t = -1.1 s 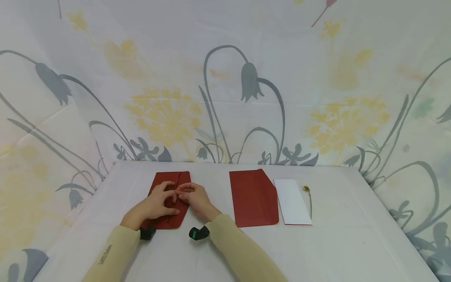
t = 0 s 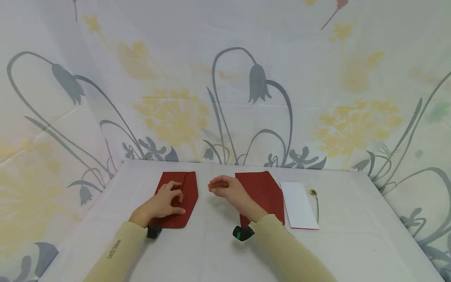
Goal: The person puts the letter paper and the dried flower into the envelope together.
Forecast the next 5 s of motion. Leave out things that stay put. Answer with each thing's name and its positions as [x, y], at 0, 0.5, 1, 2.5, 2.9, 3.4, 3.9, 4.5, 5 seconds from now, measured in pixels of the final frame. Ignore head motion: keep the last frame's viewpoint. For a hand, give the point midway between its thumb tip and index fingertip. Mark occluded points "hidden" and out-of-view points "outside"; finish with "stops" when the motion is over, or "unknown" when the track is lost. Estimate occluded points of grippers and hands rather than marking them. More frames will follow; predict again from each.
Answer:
left hand: [185, 206] [185, 207] [185, 207] [192, 197] [211, 199] [240, 200] [261, 203] [264, 211] [264, 210]
right hand: [213, 186] [246, 186] [277, 195] [270, 221] stops

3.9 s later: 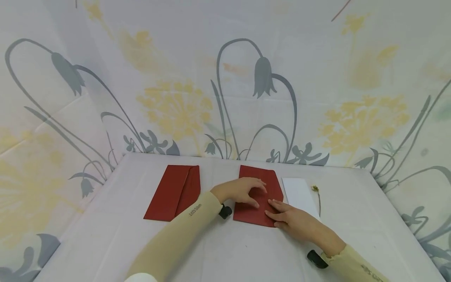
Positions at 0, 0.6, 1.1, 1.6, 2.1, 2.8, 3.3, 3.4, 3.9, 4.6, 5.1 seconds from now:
left hand: [263, 199] [266, 207] [266, 206] [267, 206] [266, 206] [263, 208] stops
right hand: [272, 218] [272, 218] [272, 218] [272, 218] [272, 218] [272, 219] [272, 218] [273, 218] [298, 197] [313, 198] [310, 201]

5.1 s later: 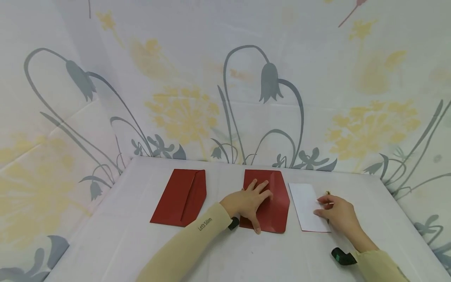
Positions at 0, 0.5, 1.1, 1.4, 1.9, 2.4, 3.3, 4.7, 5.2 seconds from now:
white folded letter paper: [309, 207] [309, 207] [310, 207] [309, 208] [312, 207] [314, 209] [315, 211] [303, 195] [291, 201]
right hand: [318, 207] [317, 207] [317, 207] [318, 206] [321, 206] [324, 207] [324, 207] [316, 193] [303, 200]

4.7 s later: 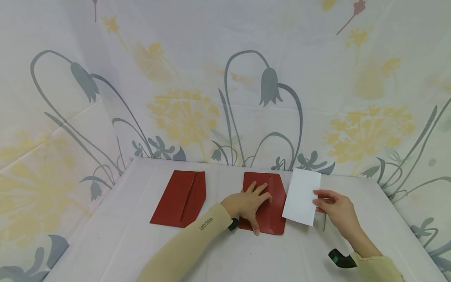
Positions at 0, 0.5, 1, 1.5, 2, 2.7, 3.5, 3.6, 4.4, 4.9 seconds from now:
white folded letter paper: [302, 197] [290, 203] [284, 210] [280, 209] [277, 206] [276, 204] [274, 205] [273, 205] [272, 204] hidden
right hand: [314, 195] [302, 202] [295, 208] [289, 206] [285, 202] [283, 201] [277, 201] [276, 200] [276, 198] [272, 200]

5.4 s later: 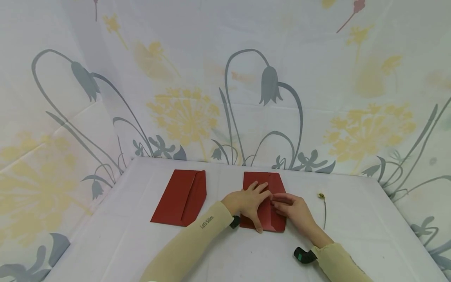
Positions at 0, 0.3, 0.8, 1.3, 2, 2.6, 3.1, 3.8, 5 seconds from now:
dried yellow flower: [325, 208] [325, 208] [325, 208] [325, 208] [326, 210] [318, 210] [314, 210] [323, 207] [301, 198]
right hand: [275, 199] [286, 197] [321, 201] [339, 207] [328, 211] [322, 213] [320, 213] [324, 211] [299, 202]

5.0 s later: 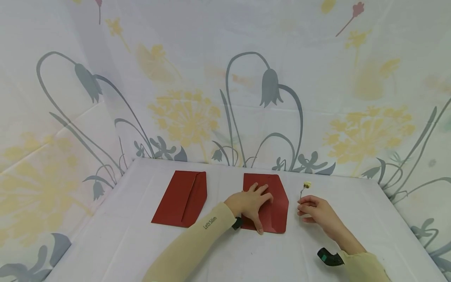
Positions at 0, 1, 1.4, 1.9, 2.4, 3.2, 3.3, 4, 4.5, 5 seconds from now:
dried yellow flower: [301, 199] [279, 196] [278, 195] [272, 197] [272, 196] [271, 192] [271, 192] [270, 191] hidden hidden
right hand: [299, 203] [280, 193] [277, 195] [272, 201] [270, 202] [275, 189] stops

